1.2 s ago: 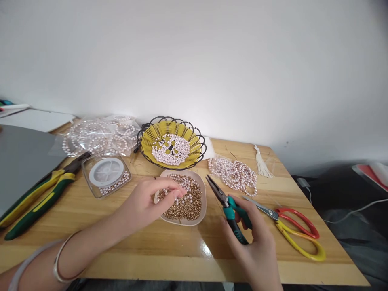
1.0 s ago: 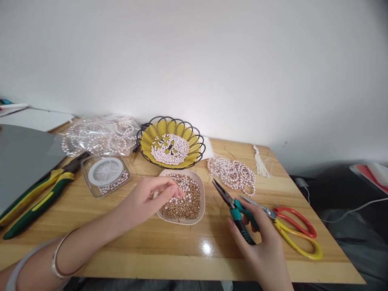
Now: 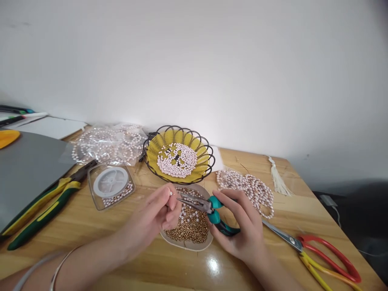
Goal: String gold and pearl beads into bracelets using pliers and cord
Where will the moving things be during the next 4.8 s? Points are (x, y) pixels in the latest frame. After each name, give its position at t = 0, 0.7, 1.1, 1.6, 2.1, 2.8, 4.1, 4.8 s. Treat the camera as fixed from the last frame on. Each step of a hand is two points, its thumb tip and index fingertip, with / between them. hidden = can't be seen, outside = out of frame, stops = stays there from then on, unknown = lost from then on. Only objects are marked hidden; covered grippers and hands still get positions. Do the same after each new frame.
teal-handled needle-nose pliers: (212, 209) (214, 213) (214, 215) (210, 220) (213, 219) (212, 217) (213, 229) (216, 220)
small pearl bead: (171, 193) (177, 202) (178, 203) (177, 203) (178, 204) (174, 206) (177, 208) (178, 200)
left hand: (172, 187)/(169, 212) (174, 200)/(179, 210) (177, 207)/(178, 216) (177, 207)/(167, 229) (175, 205)/(168, 225) (171, 202)/(170, 220) (174, 211)/(174, 229) (174, 202)/(180, 208)
right hand: (213, 213)/(211, 190) (215, 215)/(213, 193) (214, 220)/(211, 199) (210, 231)/(204, 209) (213, 233)/(207, 208) (211, 229)/(204, 205) (225, 243)/(204, 229) (217, 233)/(211, 209)

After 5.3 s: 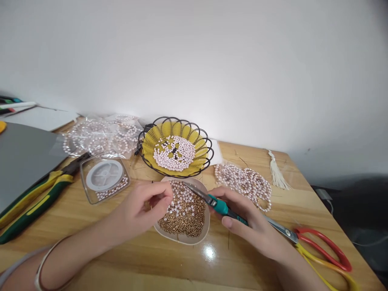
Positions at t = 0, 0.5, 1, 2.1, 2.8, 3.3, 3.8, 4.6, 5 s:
teal-handled needle-nose pliers: (216, 204) (212, 199) (198, 212) (215, 192) (258, 232) (255, 230) stops
small clear plastic bag: hidden hidden hidden hidden hidden hidden hidden (122, 141) (129, 152)
pearl bead bracelet: hidden hidden hidden hidden hidden hidden hidden (123, 143) (129, 156)
left hand: (170, 196)/(163, 211) (173, 197)/(174, 209) (176, 209)/(178, 224) (161, 186)/(152, 197) (135, 185)/(143, 178) (103, 284)/(116, 273) unknown
right hand: (217, 219)/(207, 200) (210, 211)/(206, 192) (187, 216)/(187, 208) (202, 195)/(202, 191) (250, 233)/(253, 223) (249, 234)/(254, 218) (259, 236)/(259, 225) (259, 232)/(259, 219) (269, 240)/(266, 225)

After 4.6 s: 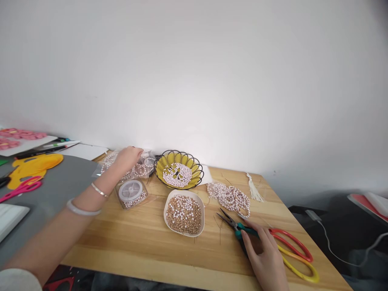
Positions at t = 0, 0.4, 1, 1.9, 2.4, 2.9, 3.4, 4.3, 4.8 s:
small clear plastic bag: (144, 166) (157, 170) (182, 206) (184, 205) (188, 216) (188, 218) (192, 228) (193, 211) (191, 213)
pearl bead bracelet: (144, 167) (157, 172) (182, 208) (184, 207) (188, 219) (188, 220) (191, 227) (194, 214) (190, 215)
left hand: (144, 154)/(143, 152) (152, 166)/(153, 167) (180, 206)/(180, 203) (171, 200)/(178, 188) (180, 214)/(187, 207) (181, 214)/(181, 214) (182, 213)/(183, 212) (185, 232)/(180, 228) (179, 212)/(169, 220)
right hand: (242, 230)/(244, 223) (242, 226)/(242, 219) (186, 200)/(186, 202) (192, 195)/(194, 204) (184, 203)/(186, 214) (183, 204)/(188, 216) (184, 200)/(189, 213) (198, 189)/(201, 202) (201, 201)/(202, 209)

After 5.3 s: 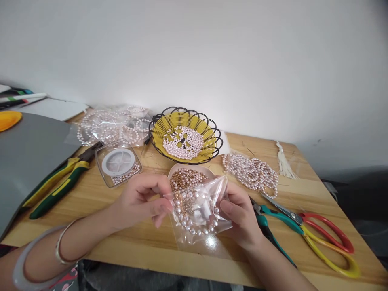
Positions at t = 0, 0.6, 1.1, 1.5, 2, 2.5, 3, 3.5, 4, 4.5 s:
small clear plastic bag: (198, 212) (195, 209) (195, 208) (196, 205) (195, 198) (196, 197) (192, 200) (194, 219) (192, 209) (192, 213)
pearl bead bracelet: (196, 213) (194, 212) (195, 211) (196, 209) (195, 202) (195, 202) (194, 204) (194, 226) (193, 215) (192, 216)
left hand: (174, 208)/(167, 213) (174, 208)/(166, 213) (176, 204)/(166, 210) (175, 202)/(168, 208) (179, 193)/(174, 188) (179, 193)/(176, 187) (176, 200)/(178, 186) (177, 197)/(189, 173) (183, 200)/(193, 193) (182, 198)/(186, 197)
right hand: (219, 200)/(213, 212) (215, 196)/(208, 209) (213, 191)/(207, 207) (215, 191)/(209, 205) (216, 188)/(210, 200) (215, 187)/(206, 193) (211, 186)/(205, 195) (185, 203)/(195, 206) (192, 191)/(194, 209) (188, 192)/(193, 200)

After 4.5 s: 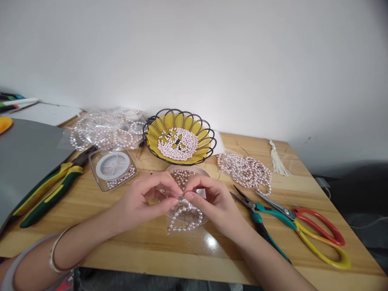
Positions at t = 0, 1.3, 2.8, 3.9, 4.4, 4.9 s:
small clear plastic bag: (186, 214) (183, 210) (179, 210) (185, 229) (188, 233) (196, 236)
pearl bead bracelet: (186, 217) (183, 212) (179, 211) (186, 231) (189, 235) (196, 238)
left hand: (176, 200)/(180, 198) (179, 203)/(181, 197) (175, 196)/(174, 193) (182, 210)/(180, 215) (180, 209)/(178, 216) (179, 211)/(176, 213)
right hand: (182, 194)/(187, 201) (183, 197)/(188, 202) (185, 198)/(179, 205) (178, 212)/(184, 213) (177, 219)/(184, 217) (185, 204)/(192, 210)

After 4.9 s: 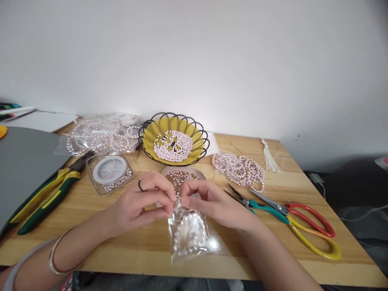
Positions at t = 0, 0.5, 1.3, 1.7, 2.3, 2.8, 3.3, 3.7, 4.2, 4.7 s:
small clear plastic bag: (189, 232) (174, 203) (177, 193) (177, 193) (175, 191) (176, 188) (181, 187) (179, 190) (178, 191) (170, 186)
pearl bead bracelet: (189, 234) (179, 207) (181, 199) (183, 198) (183, 197) (183, 189) (183, 183) (185, 189) (198, 193) (231, 155)
left hand: (173, 209)/(170, 212) (177, 201)/(166, 203) (167, 187)/(157, 208) (164, 191)/(152, 208) (176, 198)/(160, 207) (172, 196)/(158, 207) (169, 193)/(155, 204) (168, 191)/(161, 200) (162, 196)/(147, 203) (158, 185)/(139, 197)
right hand: (178, 203)/(186, 208) (176, 191)/(182, 200) (178, 190)/(185, 201) (184, 186)/(189, 200) (182, 191)/(185, 203) (184, 182)/(185, 196) (187, 176)/(184, 186) (176, 187)/(177, 182) (185, 200)/(187, 199) (213, 158)/(222, 149)

